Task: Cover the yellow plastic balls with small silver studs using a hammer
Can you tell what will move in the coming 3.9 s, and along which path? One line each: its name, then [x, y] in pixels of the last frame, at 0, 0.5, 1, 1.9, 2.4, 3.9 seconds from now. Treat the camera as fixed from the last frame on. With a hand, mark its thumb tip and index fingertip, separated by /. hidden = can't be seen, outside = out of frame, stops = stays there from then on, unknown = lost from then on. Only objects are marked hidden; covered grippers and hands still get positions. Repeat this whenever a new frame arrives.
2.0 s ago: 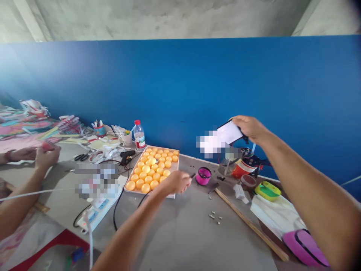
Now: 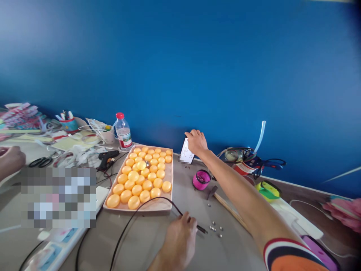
yellow ball partly covered in silver studs: hidden hidden hidden [206, 225] [203, 213] [203, 208]
left hand: [191, 228]/[195, 230] [191, 226]/[195, 227] [190, 222]/[193, 216] [211, 207]/[211, 211] [211, 215]/[208, 207] [205, 202]/[203, 199]
right hand: [190, 139]/[185, 134] [202, 140]/[198, 132] [237, 181]/[236, 171] [219, 221]/[212, 215] [220, 221]/[214, 215] [218, 229]/[211, 222]

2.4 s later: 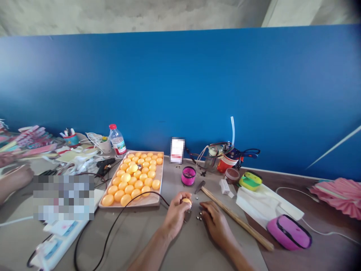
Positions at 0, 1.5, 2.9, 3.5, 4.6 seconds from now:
yellow ball partly covered in silver studs: [186, 203] [187, 200] [187, 200] [185, 196] [189, 193]
left hand: [192, 204]/[191, 198] [186, 193]/[188, 192] [185, 193]/[187, 192] [186, 195]/[185, 189] [190, 197]/[188, 187]
right hand: [204, 211]/[199, 206] [202, 218]/[197, 213] [210, 212]/[210, 216] [208, 202]/[206, 202] [195, 198]/[194, 198]

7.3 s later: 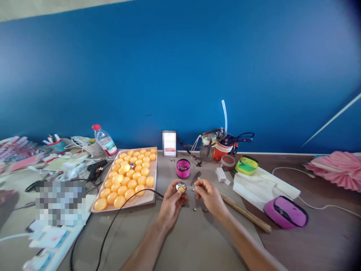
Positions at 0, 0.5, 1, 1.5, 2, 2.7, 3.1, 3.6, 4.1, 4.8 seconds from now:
small silver stud: [204, 210] [204, 210] [204, 210] [204, 210] [204, 211] [194, 189] [192, 189] [191, 190] stops
right hand: [195, 187]/[195, 187] [199, 189]/[195, 189] [199, 191]/[196, 189] [199, 191]/[198, 194] [206, 211]/[204, 201] [196, 189]/[195, 191] [194, 189]/[194, 189] [192, 192]/[191, 192] [190, 192]/[191, 193] [190, 192]/[193, 195]

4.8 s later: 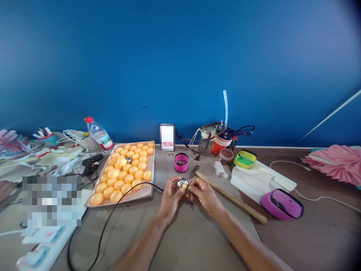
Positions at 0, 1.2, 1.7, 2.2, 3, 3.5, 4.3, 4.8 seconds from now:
small silver stud: hidden hidden [195, 179] [191, 181] [189, 181] [188, 184] stops
left hand: [185, 189]/[181, 180] [180, 184]/[177, 175] [180, 184]/[176, 176] [178, 184]/[176, 176] [180, 185]/[178, 177] [183, 186]/[180, 177] stops
right hand: [188, 186]/[191, 189] [194, 185]/[191, 187] [196, 180]/[196, 181] [192, 183]/[193, 182] [192, 183]/[190, 182] [189, 187]/[188, 187] stops

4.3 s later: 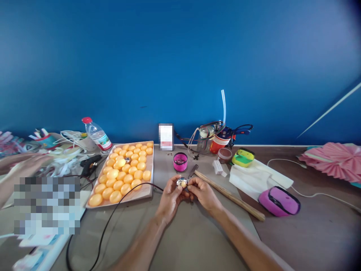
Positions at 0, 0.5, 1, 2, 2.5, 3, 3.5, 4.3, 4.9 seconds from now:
yellow ball partly covered in silver studs: [182, 183] [182, 184] [183, 183] [174, 181] [174, 182] [175, 182] [176, 185] stops
hammer with wooden handle: [226, 193] [226, 193] [226, 193] [220, 192] [216, 195] [224, 191] stops
left hand: [183, 186]/[180, 178] [183, 186]/[181, 178] [182, 185]/[182, 179] [168, 176]/[176, 182] [168, 176]/[175, 184] [170, 178]/[175, 174] [178, 182]/[178, 179] [174, 179]/[180, 179] [176, 180]/[180, 179]
right hand: [187, 186]/[189, 187] [187, 186]/[189, 188] [188, 182]/[191, 187] [201, 176]/[198, 178] [195, 183]/[188, 184] [203, 174]/[201, 172] [200, 177]/[196, 170] [194, 180]/[193, 182] [196, 180]/[195, 183]

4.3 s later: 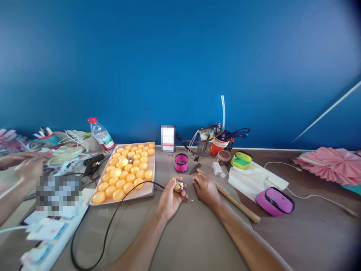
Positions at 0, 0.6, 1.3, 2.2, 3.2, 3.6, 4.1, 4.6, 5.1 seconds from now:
yellow ball partly covered in silver studs: [178, 186] [179, 186] [181, 191] [184, 198] [182, 194] [183, 190] [182, 184] stops
small silver stud: hidden hidden hidden hidden hidden hidden [195, 179] [189, 184] [189, 184]
left hand: [176, 178]/[181, 179] [178, 180]/[181, 179] [186, 187]/[185, 188] [186, 187]/[189, 197] [180, 181]/[187, 188] [182, 183]/[186, 183] [184, 185]/[183, 179] [182, 182]/[183, 176] [182, 183]/[184, 177]
right hand: [195, 180]/[194, 183] [196, 181]/[195, 183] [195, 179]/[193, 182] [196, 181]/[194, 184] [194, 181]/[193, 185] [195, 181]/[192, 184] [196, 178]/[195, 179] [190, 184]/[190, 185] [189, 185]/[189, 186]

